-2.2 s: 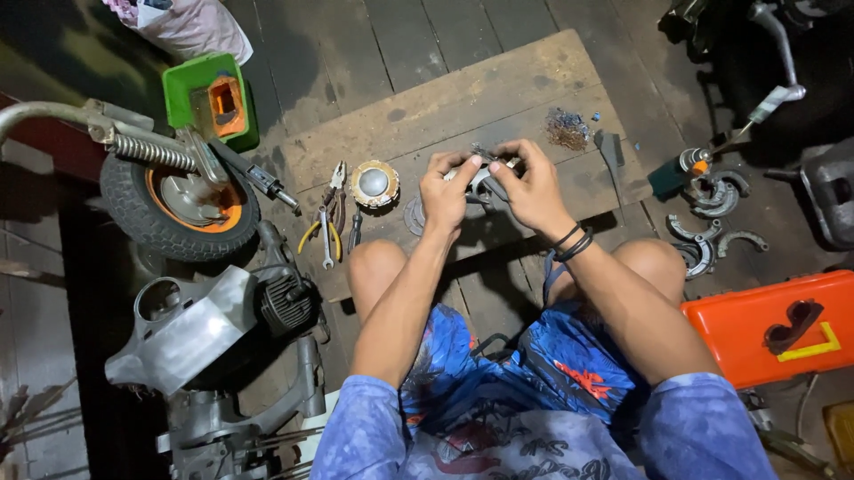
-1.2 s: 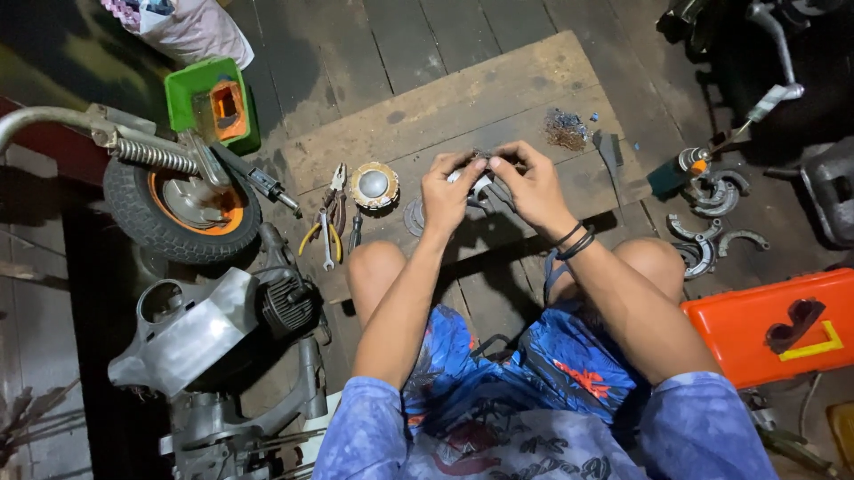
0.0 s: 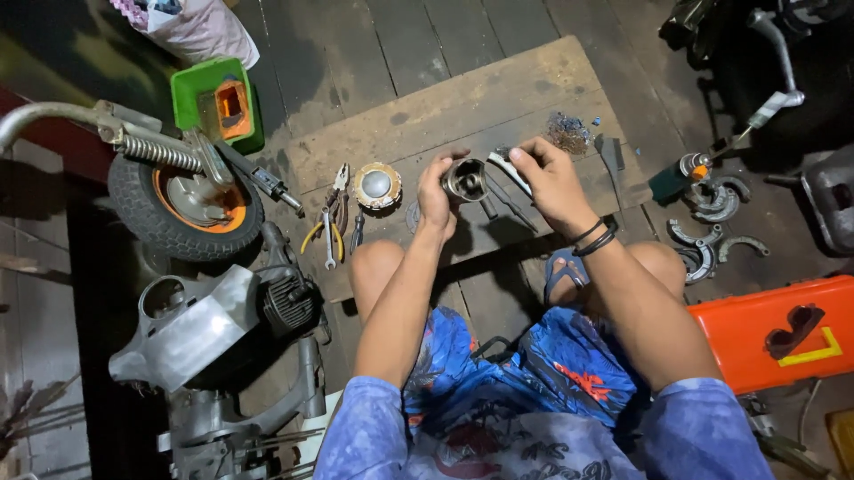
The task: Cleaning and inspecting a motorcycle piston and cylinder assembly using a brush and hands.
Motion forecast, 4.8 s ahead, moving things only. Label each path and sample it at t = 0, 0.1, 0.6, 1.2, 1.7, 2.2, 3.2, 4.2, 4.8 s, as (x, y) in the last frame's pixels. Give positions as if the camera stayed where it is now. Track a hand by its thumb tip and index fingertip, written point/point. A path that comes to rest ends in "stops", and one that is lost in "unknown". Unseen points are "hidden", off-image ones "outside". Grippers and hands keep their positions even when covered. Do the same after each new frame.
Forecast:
small dark piece of sandpaper: (507, 153) (509, 152) (512, 151) (509, 156) (503, 158) (507, 161) (477, 187) stops
right hand: (515, 150)/(513, 160) (516, 149)/(512, 158) (515, 150)/(510, 154) (511, 152)/(507, 157) (505, 160)/(506, 162) (515, 160)/(510, 168) (486, 192)/(489, 190) (473, 198)/(478, 195) (467, 190)/(476, 187)

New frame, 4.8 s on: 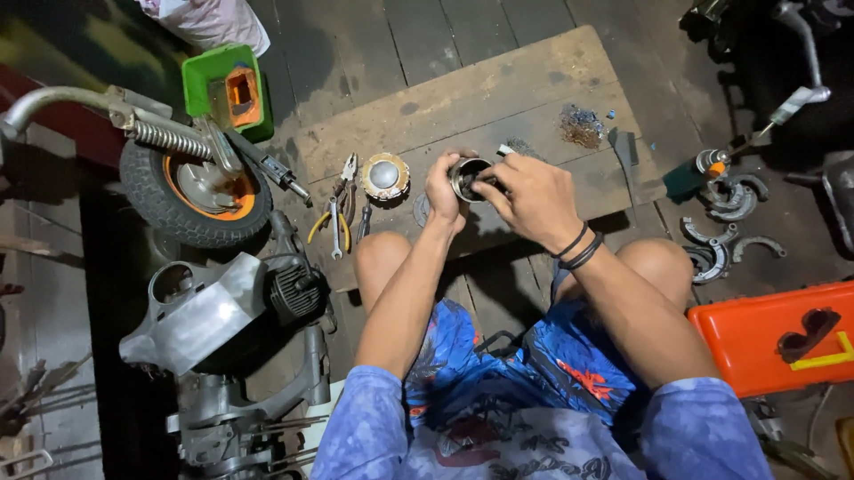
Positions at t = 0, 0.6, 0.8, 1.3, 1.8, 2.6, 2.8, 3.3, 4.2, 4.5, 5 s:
metal piston: (471, 179) (469, 177) (466, 177) (468, 177) (468, 176) (462, 173) (462, 175) (463, 178) (456, 164) (466, 172) (438, 159)
small dark piece of sandpaper: (480, 180) (480, 172) (479, 176) (481, 174) (480, 171) (474, 169) (474, 174) (477, 172) (527, 159) (537, 133) (534, 140)
left hand: (457, 156)/(469, 156) (455, 153)/(463, 153) (451, 155)/(459, 155) (452, 153)/(460, 154) (451, 153)/(462, 153) (448, 153)/(457, 151) (443, 154)/(457, 152) (439, 154)/(462, 154) (432, 141)/(449, 135) (446, 163)/(452, 138) (424, 140)/(410, 122)
right hand: (476, 182)/(485, 179) (480, 173)/(485, 171) (477, 180)/(484, 179) (475, 181)/(485, 178) (476, 171)/(485, 168) (470, 177)/(478, 171) (468, 185)/(478, 180) (474, 174)/(479, 172) (529, 140)/(523, 138) (544, 133)/(536, 122) (544, 150)/(531, 129)

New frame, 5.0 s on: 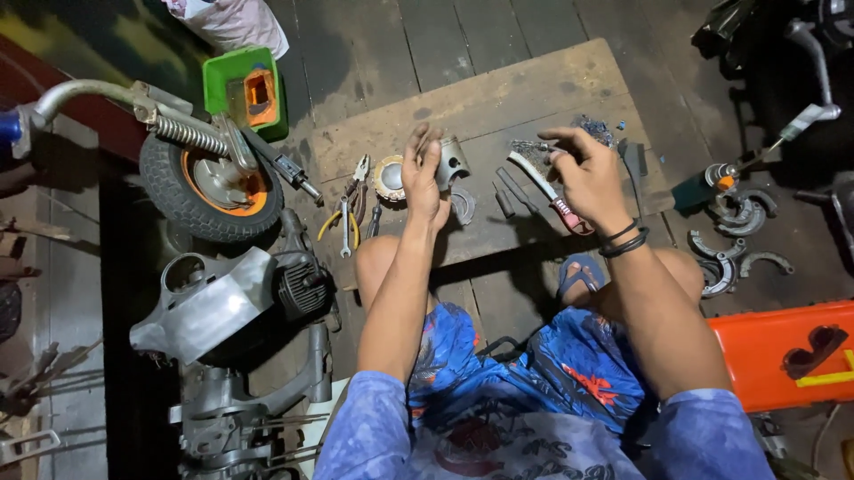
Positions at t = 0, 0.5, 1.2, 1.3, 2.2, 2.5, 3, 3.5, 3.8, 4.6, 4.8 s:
metal piston: (451, 161) (463, 166) (468, 168) (471, 168) (505, 181) (508, 178) (504, 177) (499, 179) stops
small dark piece of sandpaper: (546, 145) (552, 148) (553, 145) (556, 143) (536, 159) (528, 159) (554, 152) (550, 158) (547, 161) (544, 163) (538, 164)
left hand: (438, 143)/(425, 125) (480, 164)/(454, 124) (464, 162)/(454, 127) (480, 171)/(459, 126) (514, 206)/(501, 156) (514, 204)/(495, 148) (513, 202)/(492, 146) (509, 202)/(497, 149) (506, 202)/(494, 149) (502, 208)/(497, 152) (503, 209)/(499, 155)
right hand: (556, 155)/(543, 135) (542, 149)/(545, 136) (547, 148)/(552, 137) (543, 150)/(549, 141) (518, 165)/(532, 170) (496, 191)/(531, 157) (530, 146)/(536, 163) (530, 156)/(546, 176) (515, 162)/(528, 167) (515, 168)/(526, 165) (517, 174)/(529, 166)

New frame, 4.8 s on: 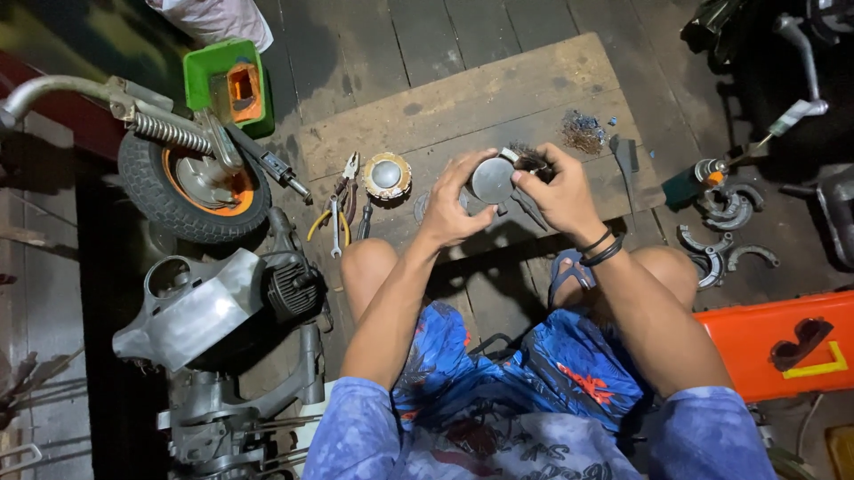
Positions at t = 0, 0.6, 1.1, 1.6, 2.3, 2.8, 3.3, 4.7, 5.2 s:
right hand: (511, 173)/(523, 164) (509, 184)/(525, 159) (507, 183)/(525, 162) (512, 183)/(525, 164) (518, 181)/(522, 166) (509, 180)/(510, 158) (506, 181)/(508, 160) (494, 188)/(503, 161) (500, 183)/(510, 164)

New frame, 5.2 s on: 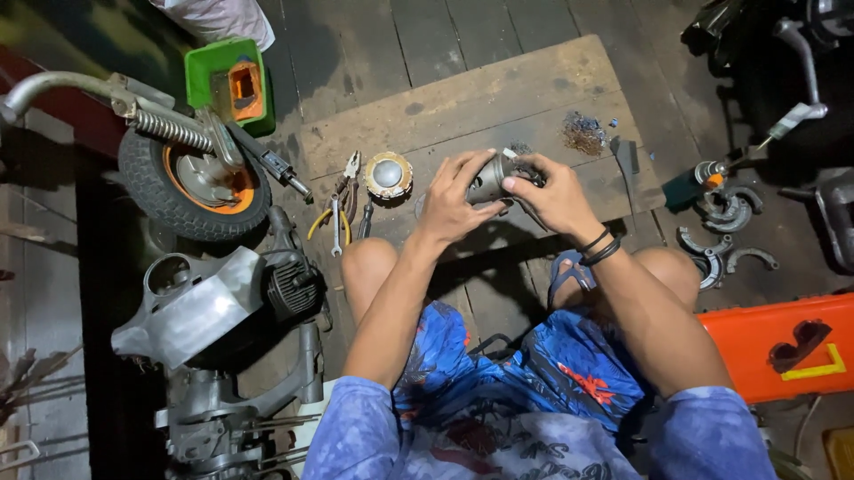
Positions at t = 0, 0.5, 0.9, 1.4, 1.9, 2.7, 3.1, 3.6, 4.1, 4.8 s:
left hand: (509, 200)/(494, 151) (508, 200)/(490, 157) (510, 206)/(493, 161) (508, 207)/(487, 159) (496, 200)/(483, 150) (489, 192)/(479, 157) (487, 191)/(477, 160) (485, 190)/(477, 158) (504, 224)/(495, 165) (503, 212)/(497, 164)
right hand: (501, 182)/(511, 164) (506, 183)/(509, 163) (506, 195)/(507, 162) (503, 207)/(502, 155) (511, 199)/(515, 145) (509, 207)/(513, 152) (510, 207)/(512, 152) (509, 209)/(513, 152) (503, 214)/(506, 160) (503, 212)/(504, 157)

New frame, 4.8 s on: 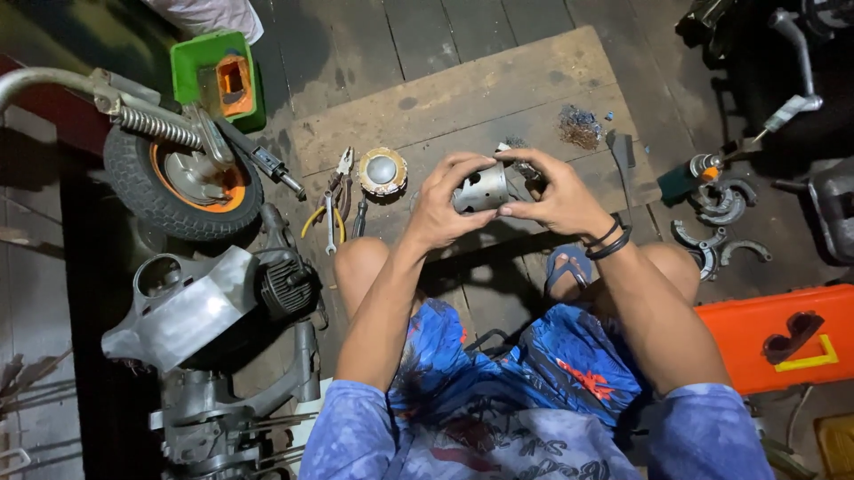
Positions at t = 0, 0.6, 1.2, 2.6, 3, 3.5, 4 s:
small dark piece of sandpaper: (527, 172) (526, 172) (526, 176) (519, 184) stops
left hand: (498, 208)/(492, 160) (499, 210)/(492, 162) (503, 209)/(498, 169) (497, 214)/(489, 173) (495, 211)/(489, 177) (495, 207)/(489, 178) (498, 225)/(491, 169)
right hand: (499, 208)/(500, 152) (503, 215)/(501, 153) (505, 196)/(504, 158) (505, 222)/(500, 166) stops

